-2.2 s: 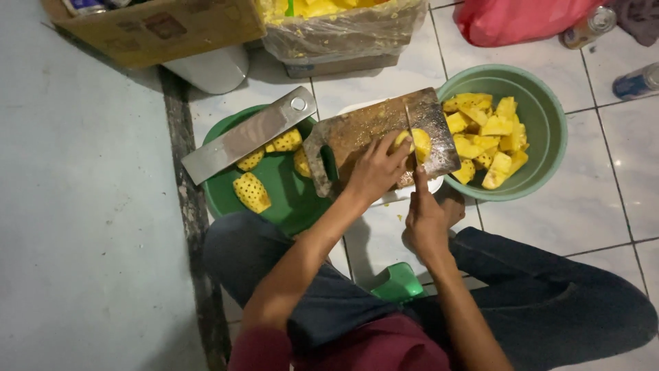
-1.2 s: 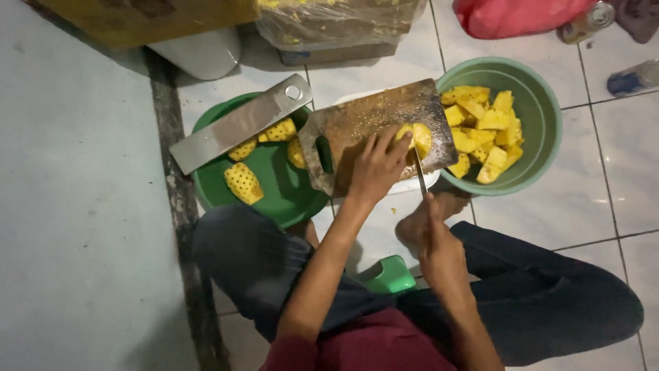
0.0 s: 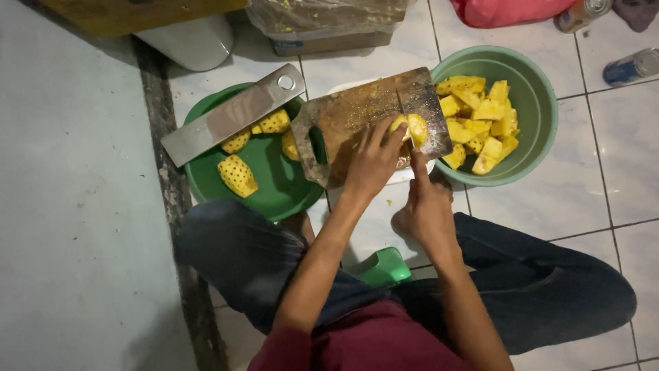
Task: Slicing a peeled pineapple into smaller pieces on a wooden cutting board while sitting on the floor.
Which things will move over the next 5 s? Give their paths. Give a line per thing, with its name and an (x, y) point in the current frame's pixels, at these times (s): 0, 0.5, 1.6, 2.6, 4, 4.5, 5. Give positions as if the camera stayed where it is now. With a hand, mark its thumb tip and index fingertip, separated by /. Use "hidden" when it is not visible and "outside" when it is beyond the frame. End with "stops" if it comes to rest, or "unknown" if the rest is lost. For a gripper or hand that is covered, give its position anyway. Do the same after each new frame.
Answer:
kitchen knife with red handle: (413, 144) (412, 160) (421, 151) (411, 170) (406, 170) (403, 159) (403, 166)
peeled pineapple piece: (410, 129) (407, 119) (414, 130) (393, 123) (396, 136) (398, 134) (403, 139)
left hand: (398, 142)/(405, 125) (395, 132)/(399, 114) (405, 147)/(403, 126) (386, 134)/(385, 118) (388, 151)/(388, 136) (388, 149)/(389, 140) (395, 152)/(394, 140)
right hand: (408, 191)/(415, 149) (410, 211)/(416, 166) (423, 185)/(419, 152) (426, 223)/(417, 175) (412, 204)/(408, 170) (404, 209)/(412, 166) (403, 204)/(408, 166)

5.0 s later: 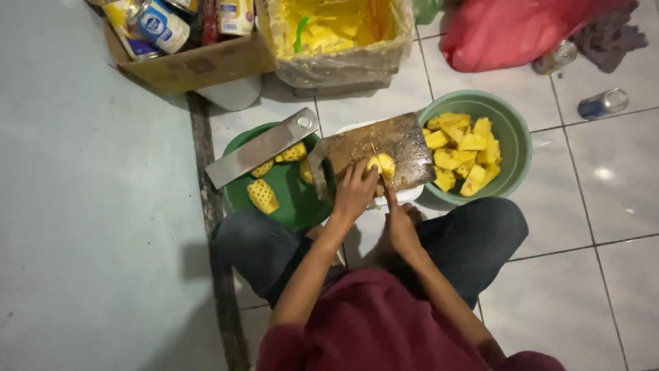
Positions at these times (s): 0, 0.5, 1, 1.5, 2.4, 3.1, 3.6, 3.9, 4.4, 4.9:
right hand: (387, 215)/(390, 186) (384, 218)/(390, 186) (384, 219)/(391, 184) (385, 220)/(389, 187) (395, 216)/(390, 188) (389, 224)/(392, 192) (388, 226)/(397, 198) (401, 212)/(406, 174) (397, 337)/(399, 319) (396, 171)/(396, 172)

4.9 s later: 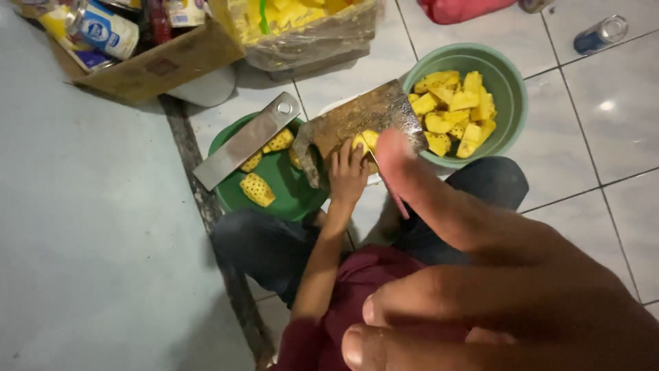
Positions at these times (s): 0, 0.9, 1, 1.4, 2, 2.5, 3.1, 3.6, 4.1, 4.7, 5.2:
kitchen knife with red handle: (383, 175) (383, 175) (383, 175) (389, 171) (392, 186) (388, 182) (393, 182) (397, 187) (398, 185) (404, 185) (409, 187)
peeled pineapple piece: (367, 143) (379, 149) (379, 147) (383, 151) (378, 151) (377, 152) (375, 149) (380, 150) (382, 150) (387, 147) (395, 152)
left hand: (366, 159)/(363, 145) (378, 164)/(374, 148) (379, 164)/(373, 148) (377, 162)/(376, 152) (375, 163)/(373, 153) (373, 162)/(371, 153) (370, 162)/(366, 147) (375, 168)/(363, 144) (379, 169)/(368, 148) (385, 160)/(382, 148) (390, 163)/(387, 148)
right hand: (391, 146)/(391, 147) (404, 192)/(400, 141) (392, 184)/(401, 139) (388, 195)/(390, 166) (406, 223)/(398, 191) (396, 207)/(389, 183) (400, 205)/(393, 183) (407, 220)/(401, 189) (412, 220)/(403, 187) (417, 216)/(408, 187) (421, 218)/(412, 196)

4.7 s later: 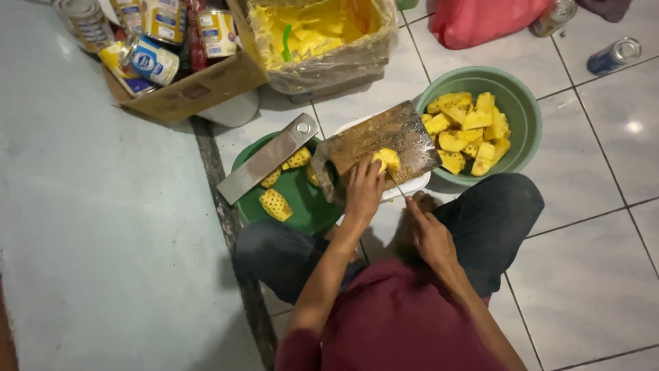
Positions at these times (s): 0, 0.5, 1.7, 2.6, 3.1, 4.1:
peeled pineapple piece: (386, 161) (394, 165) (391, 159) (384, 161) (379, 149) (383, 149)
left hand: (384, 173)/(381, 162) (390, 176)/(385, 162) (390, 169)/(385, 151) (389, 177)/(379, 156) (379, 160)/(368, 139) (381, 151)/(376, 131)
right hand: (419, 227)/(408, 199) (422, 228)/(412, 206) (413, 224)/(407, 195) (420, 226)/(410, 200) (409, 216)/(401, 186) (402, 215)/(396, 182)

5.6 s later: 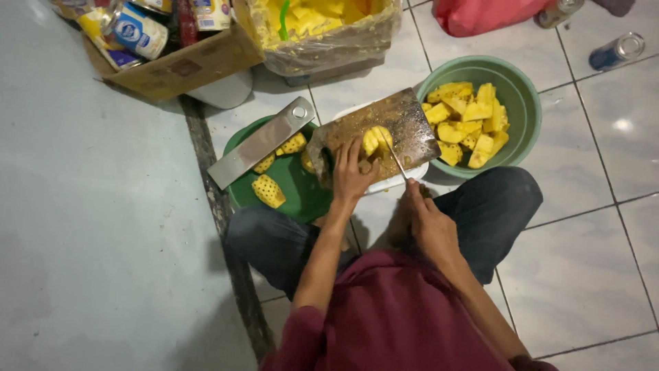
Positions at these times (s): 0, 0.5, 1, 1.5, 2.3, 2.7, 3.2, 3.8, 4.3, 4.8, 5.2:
kitchen knife with red handle: (405, 177) (395, 179) (393, 178) (406, 174) (417, 171) (405, 176) (400, 176) (394, 173) (409, 177) (413, 179) (417, 168)
left hand: (375, 158)/(363, 138) (371, 155)/(370, 142) (372, 156)/(372, 144) (379, 145)/(368, 138) (373, 141)/(364, 140) (373, 142)/(365, 142) (373, 157)/(361, 134) (365, 149)/(359, 129) (364, 152)/(362, 132) stops
right hand: (416, 211)/(408, 181) (409, 211)/(400, 181) (405, 209)/(396, 180) (409, 204)/(409, 176) (419, 199)/(421, 170) (411, 204)/(410, 175) (406, 207)/(404, 177) (403, 198)/(398, 170) (427, 199)/(417, 177) (433, 194)/(420, 177) (436, 190)/(426, 167)

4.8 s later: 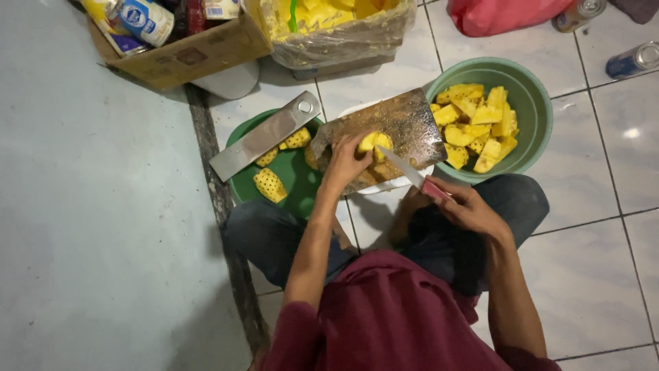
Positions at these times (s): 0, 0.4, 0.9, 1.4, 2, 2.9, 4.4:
kitchen knife with red handle: (420, 182) (425, 172) (424, 176) (430, 176) (417, 179) (491, 175) (398, 185)
left hand: (371, 154)/(373, 130) (374, 154)/(379, 131) (374, 154)/(380, 129) (382, 159)/(379, 130) (374, 151)/(371, 153) (456, 111)/(460, 100) (381, 157)/(375, 139)
right hand: (439, 200)/(427, 181) (442, 196)/(434, 172) (440, 198)/(431, 176) (441, 202)/(436, 177) (432, 206)/(427, 182) (492, 198)/(503, 171) (408, 222)/(404, 192)

